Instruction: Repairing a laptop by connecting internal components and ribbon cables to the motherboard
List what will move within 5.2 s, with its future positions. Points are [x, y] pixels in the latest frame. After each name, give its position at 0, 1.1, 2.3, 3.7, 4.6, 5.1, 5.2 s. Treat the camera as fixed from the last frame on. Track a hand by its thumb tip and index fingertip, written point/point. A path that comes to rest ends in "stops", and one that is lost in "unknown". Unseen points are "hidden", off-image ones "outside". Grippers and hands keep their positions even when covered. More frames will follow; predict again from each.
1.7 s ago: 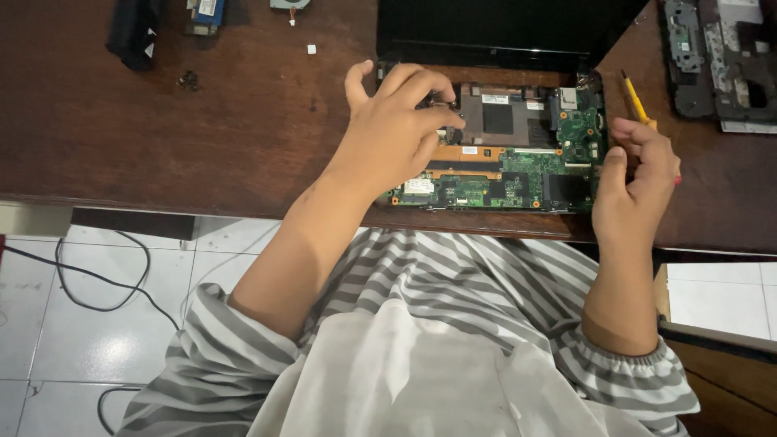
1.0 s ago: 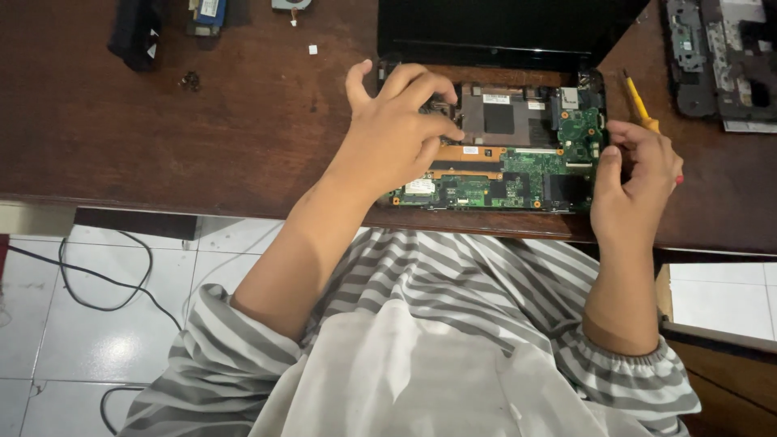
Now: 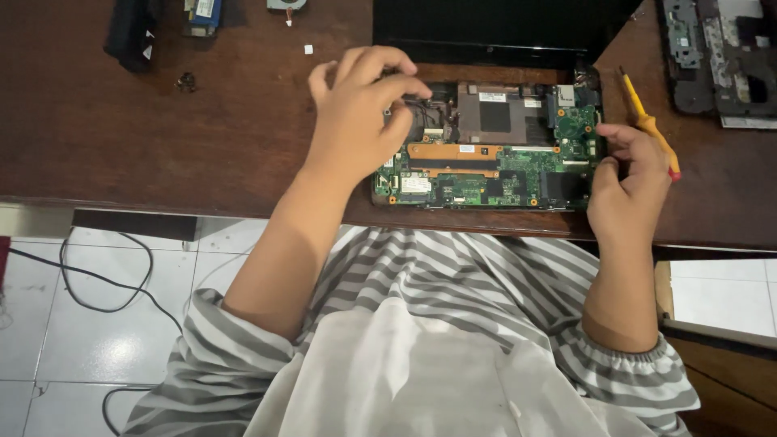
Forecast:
thin black laptop wire: [427, 112] [419, 106] [418, 105] [412, 105] [421, 110] [427, 112] [429, 112]
left hand: [394, 108]/[425, 102] [398, 132]/[387, 146] [397, 135]/[390, 142] [390, 105]/[384, 117] [413, 123]/[399, 129] [419, 114]/[406, 120] [421, 118]/[407, 123]

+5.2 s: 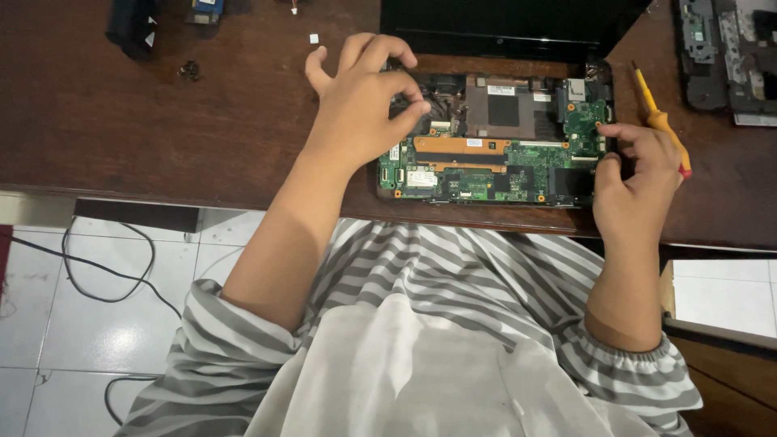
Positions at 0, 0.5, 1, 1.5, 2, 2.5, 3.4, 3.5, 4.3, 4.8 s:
left hand: [428, 110]/[414, 115] [426, 115]/[409, 120] [417, 114]/[431, 112] [418, 124]/[420, 130] [413, 132]/[413, 140] [414, 132]/[412, 141] [408, 134]/[412, 143] [408, 133]/[413, 144] [397, 128]/[399, 131] [402, 140]/[393, 147]

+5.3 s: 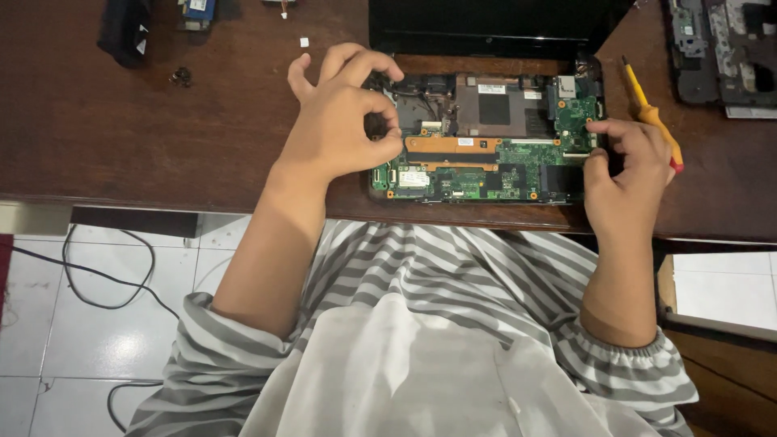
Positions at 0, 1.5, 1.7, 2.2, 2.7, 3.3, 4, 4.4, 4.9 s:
left hand: [392, 138]/[386, 144] [406, 113]/[390, 132] [401, 103]/[387, 115] [401, 114]/[398, 115] [386, 167]/[382, 157] [383, 173]/[380, 156] [375, 170]/[381, 144] [396, 219]/[397, 115] [409, 222]/[408, 118]
right hand: [600, 157]/[588, 129] [599, 156]/[588, 129] [599, 155]/[587, 129] [597, 155]/[587, 128] [597, 154]/[587, 130] [597, 152]/[587, 128] [669, 139]/[681, 120] [643, 152]/[654, 123] [640, 152]/[634, 136]

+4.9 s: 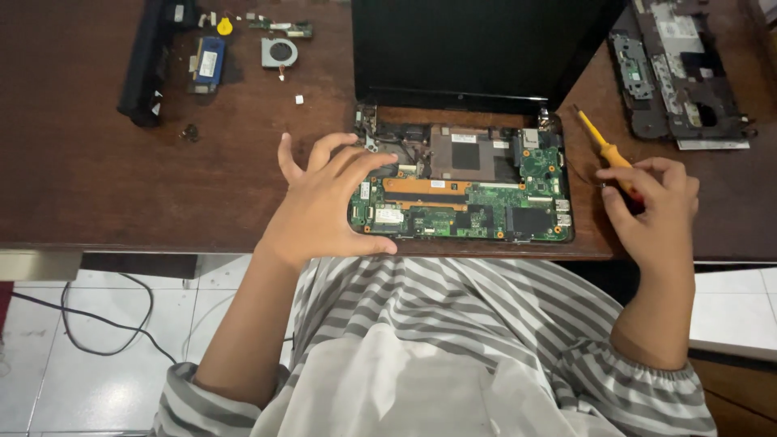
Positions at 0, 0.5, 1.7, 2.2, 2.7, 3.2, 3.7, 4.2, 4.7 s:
left hand: [395, 256]/[393, 164] [386, 265]/[376, 165] unknown
right hand: [609, 190]/[602, 175] [597, 197]/[596, 179] [601, 189]/[603, 161] [595, 198]/[602, 167] [597, 201]/[606, 172] [598, 202]/[606, 173] [599, 200]/[607, 171] stops

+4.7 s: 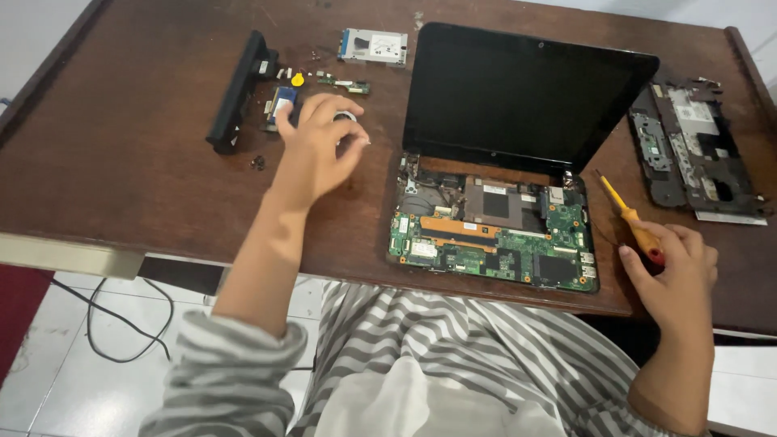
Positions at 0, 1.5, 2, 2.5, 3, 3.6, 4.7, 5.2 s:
small white ribbon cable: [367, 142] [407, 234] stops
left hand: [363, 143]/[361, 153] [398, 259]/[394, 232] stops
right hand: [628, 251]/[639, 225] [410, 244]/[417, 239] stops

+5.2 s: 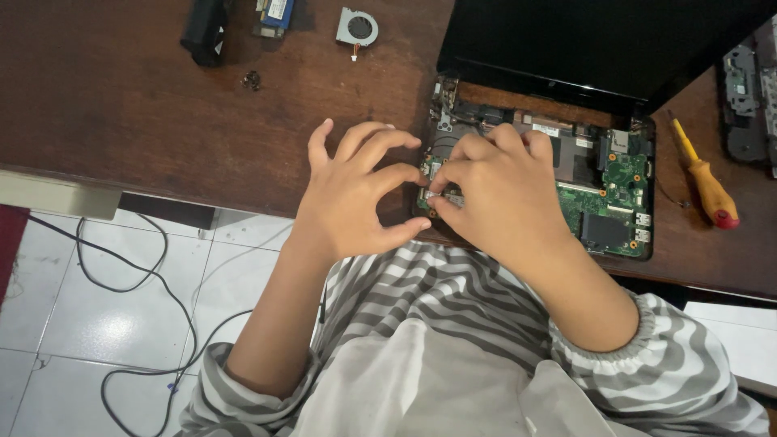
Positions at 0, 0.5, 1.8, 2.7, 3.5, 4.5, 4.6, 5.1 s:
left hand: [426, 223]/[416, 190] [427, 224]/[416, 191] [440, 212]/[416, 199] [435, 193]/[425, 197] [431, 191]/[422, 192] stops
right hand: [431, 197]/[440, 192] [431, 197]/[438, 195] [457, 194]/[449, 182] [460, 195]/[452, 192] [467, 193]/[445, 200] stops

